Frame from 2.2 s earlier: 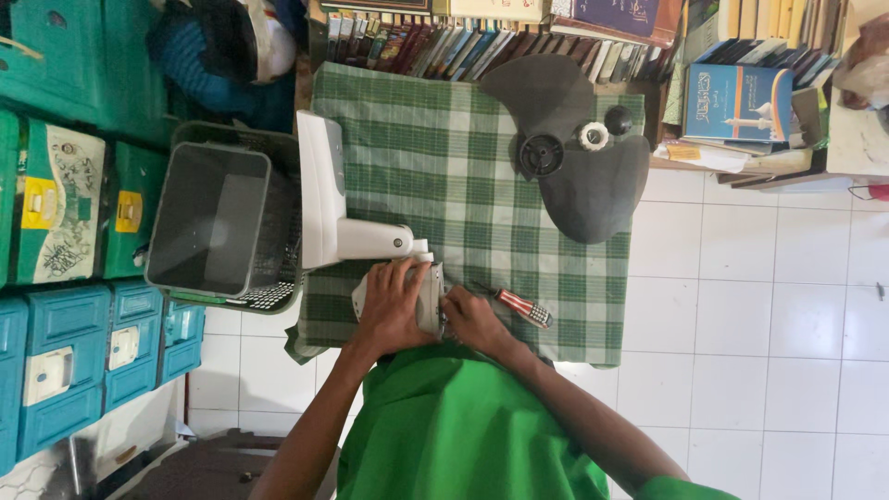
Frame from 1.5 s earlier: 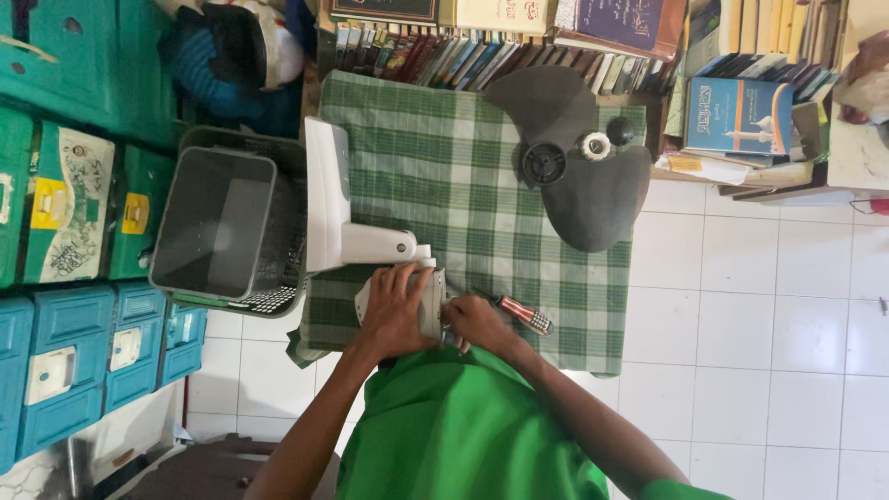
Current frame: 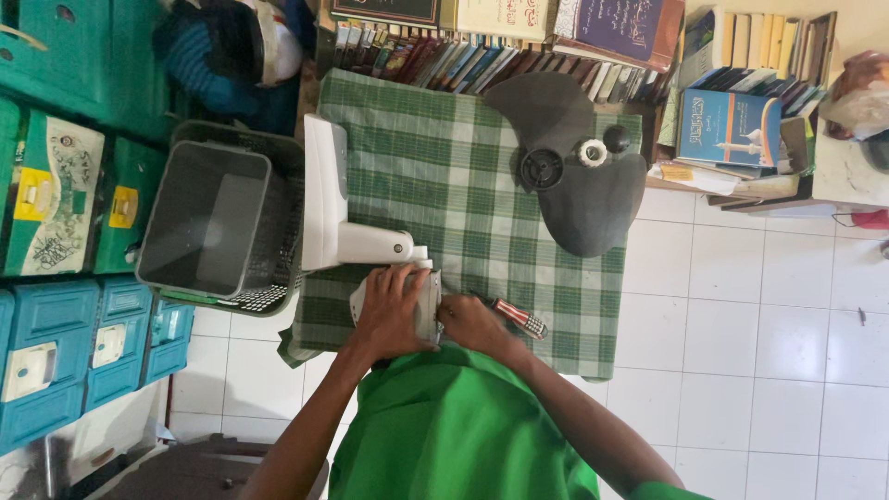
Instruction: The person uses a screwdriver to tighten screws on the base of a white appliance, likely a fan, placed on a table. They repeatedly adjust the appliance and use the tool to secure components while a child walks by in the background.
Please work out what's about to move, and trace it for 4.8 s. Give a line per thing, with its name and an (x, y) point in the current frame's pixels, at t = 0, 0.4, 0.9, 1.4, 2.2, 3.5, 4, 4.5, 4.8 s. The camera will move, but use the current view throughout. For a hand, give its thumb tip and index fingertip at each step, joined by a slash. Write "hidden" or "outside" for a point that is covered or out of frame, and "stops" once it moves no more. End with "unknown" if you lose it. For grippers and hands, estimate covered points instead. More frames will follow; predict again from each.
right hand: (440, 310)/(442, 313) (452, 329)/(442, 329) (448, 324)/(447, 318) (445, 314)/(443, 316) stops

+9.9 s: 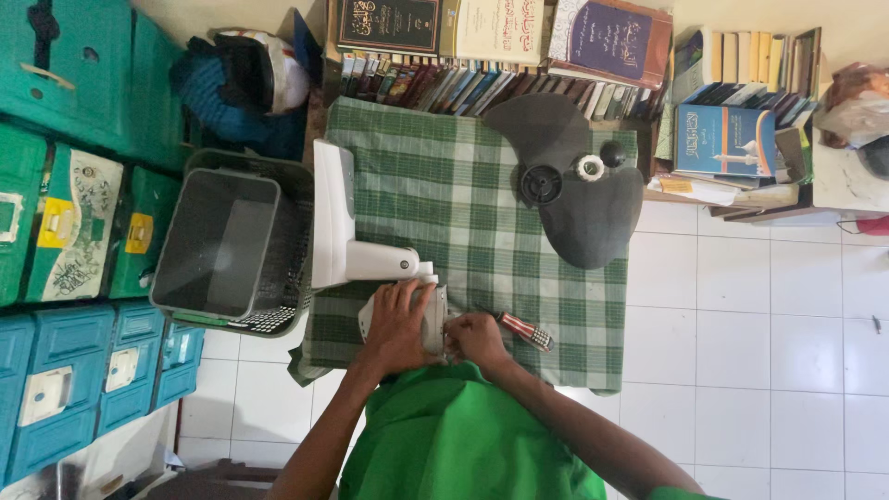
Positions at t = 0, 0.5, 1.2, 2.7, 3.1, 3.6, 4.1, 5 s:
white fan body with base and motor housing: (363, 261) (362, 261) (360, 258) (369, 263) (367, 260) (366, 259) (378, 238) (385, 249)
screwdriver with red striped handle: (515, 324) (515, 324) (515, 324) (515, 324) (517, 324) (513, 334) (477, 363) (462, 376)
left hand: (442, 362)/(430, 283) (443, 355)/(429, 280) (441, 358)/(429, 279) (453, 362)/(435, 287) (453, 361)/(434, 283) (442, 363)/(432, 282) (410, 361)/(433, 286) (373, 278)/(368, 290)
right hand: (450, 327)/(447, 334) (447, 317)/(450, 336) (452, 323)/(448, 327) (613, 173)/(608, 168) (511, 324)/(523, 303) (516, 347)/(513, 334) (480, 378)/(477, 362) (472, 380)/(466, 377)

